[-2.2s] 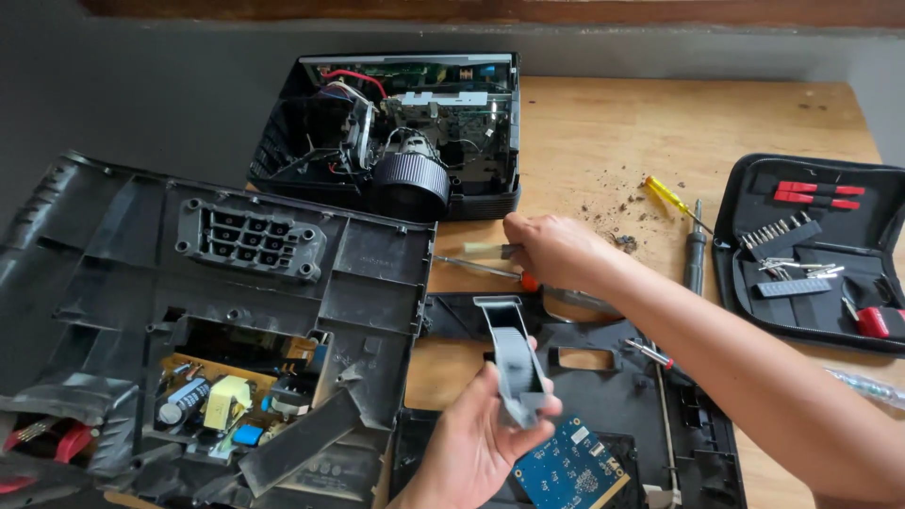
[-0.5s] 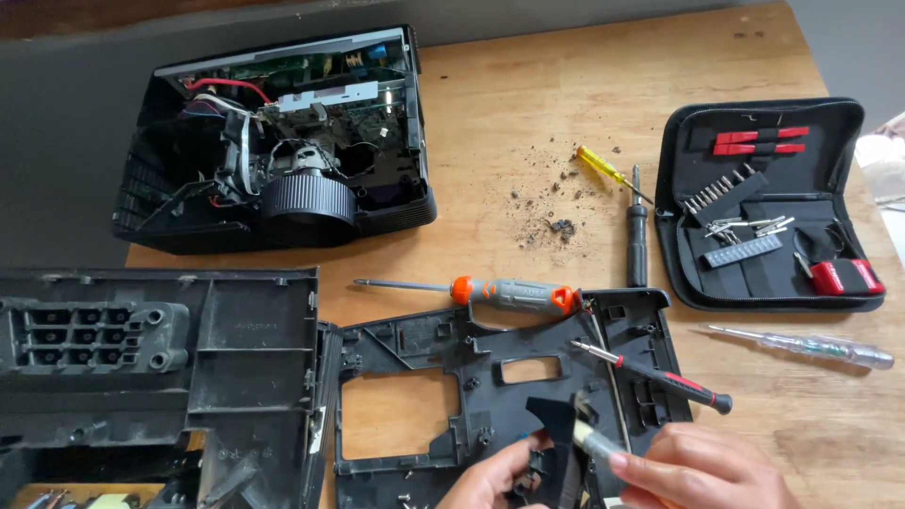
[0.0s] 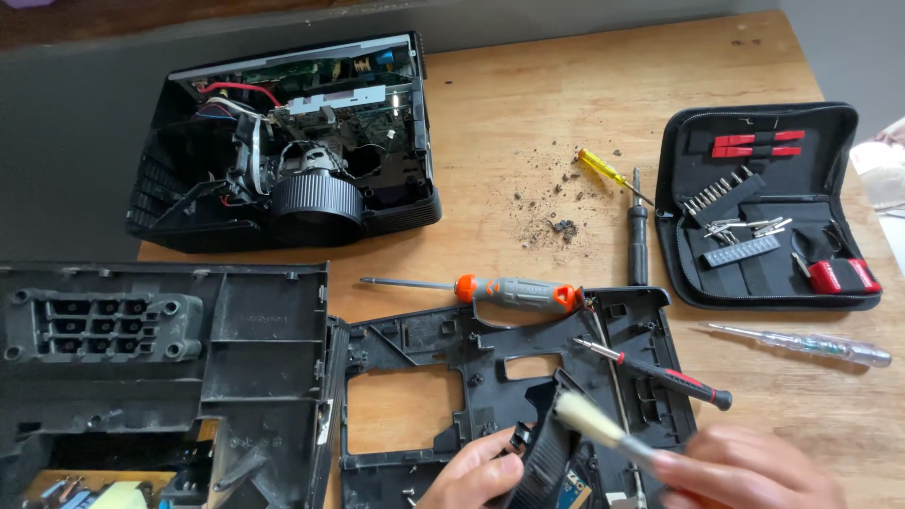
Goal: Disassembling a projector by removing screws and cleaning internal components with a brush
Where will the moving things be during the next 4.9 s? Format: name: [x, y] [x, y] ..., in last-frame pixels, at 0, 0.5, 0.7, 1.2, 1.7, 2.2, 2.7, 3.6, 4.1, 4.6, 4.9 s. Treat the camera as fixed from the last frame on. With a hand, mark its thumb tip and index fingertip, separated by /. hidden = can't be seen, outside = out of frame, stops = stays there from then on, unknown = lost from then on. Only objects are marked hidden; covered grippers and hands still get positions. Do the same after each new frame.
paintbrush with orange handle: [651, 458] [690, 438] [679, 446] [695, 416] [678, 462] [662, 409] [692, 433] [645, 455] [687, 457] [656, 458] [693, 449]
black plastic housing with ribbed wheel: [546, 450] [535, 445] [531, 450] [558, 446] [554, 462] [553, 451] [544, 440] [530, 435] [527, 440] [548, 459] [510, 408]
left hand: [526, 462]/[559, 440] [507, 454]/[552, 456] [514, 448]/[548, 455] [546, 480]/[572, 445] [534, 440]/[543, 458] [547, 444]/[559, 452] [537, 489]/[539, 418] [524, 483]/[527, 410] [530, 490]/[528, 402] [550, 508]/[541, 415] [511, 449]/[517, 396]
right hand: [647, 484]/[649, 447] [682, 483]/[687, 433] [717, 477]/[669, 450] [728, 477]/[692, 429] [706, 474]/[672, 455] [693, 400]/[649, 394] [726, 447]/[686, 428] [651, 488]/[654, 459] [721, 484]/[700, 451] [693, 498]/[650, 457] [734, 465]/[694, 444]

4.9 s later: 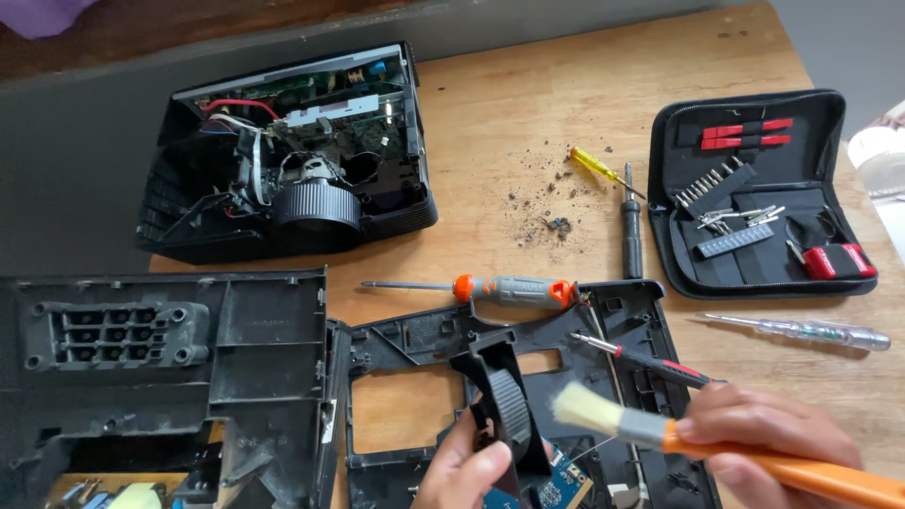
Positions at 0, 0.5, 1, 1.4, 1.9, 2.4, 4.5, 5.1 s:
paintbrush with orange handle: [679, 438] [688, 397] [651, 405] [638, 416] [693, 449] [709, 431] [659, 442] [674, 395]
black plastic housing with ribbed wheel: [505, 406] [524, 421] [525, 420] [525, 423] [487, 409] [474, 420] [483, 447] [452, 403]
left hand: [506, 446]/[512, 394] [499, 446]/[540, 421] [517, 459]/[534, 413] [526, 461]/[527, 393] [502, 453]/[509, 375] [509, 455]/[499, 390] outside/[511, 497] [489, 432]/[465, 371]
right hand: [717, 452]/[681, 434] [702, 432]/[695, 395] [646, 443]/[647, 415] [639, 451]/[639, 420] [763, 461]/[706, 445] [765, 488]/[724, 436] [713, 473]/[671, 438] [715, 428]/[688, 386]

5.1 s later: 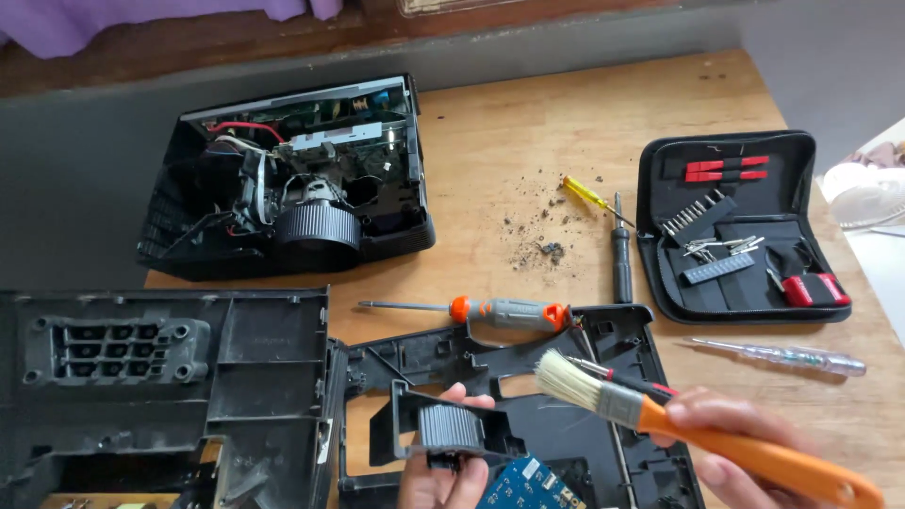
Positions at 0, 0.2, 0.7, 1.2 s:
paintbrush with orange handle: [665, 420] [670, 415] [619, 476] [602, 486]
black plastic housing with ribbed wheel: [447, 427] [446, 427] [472, 462] [474, 458]
left hand: [484, 457]/[461, 394] [492, 463]/[466, 399] [515, 486]/[514, 432] [516, 480]/[511, 421]
right hand: [705, 453]/[678, 411] [718, 445]/[686, 407] [653, 506]/[624, 466] outside/[610, 483]

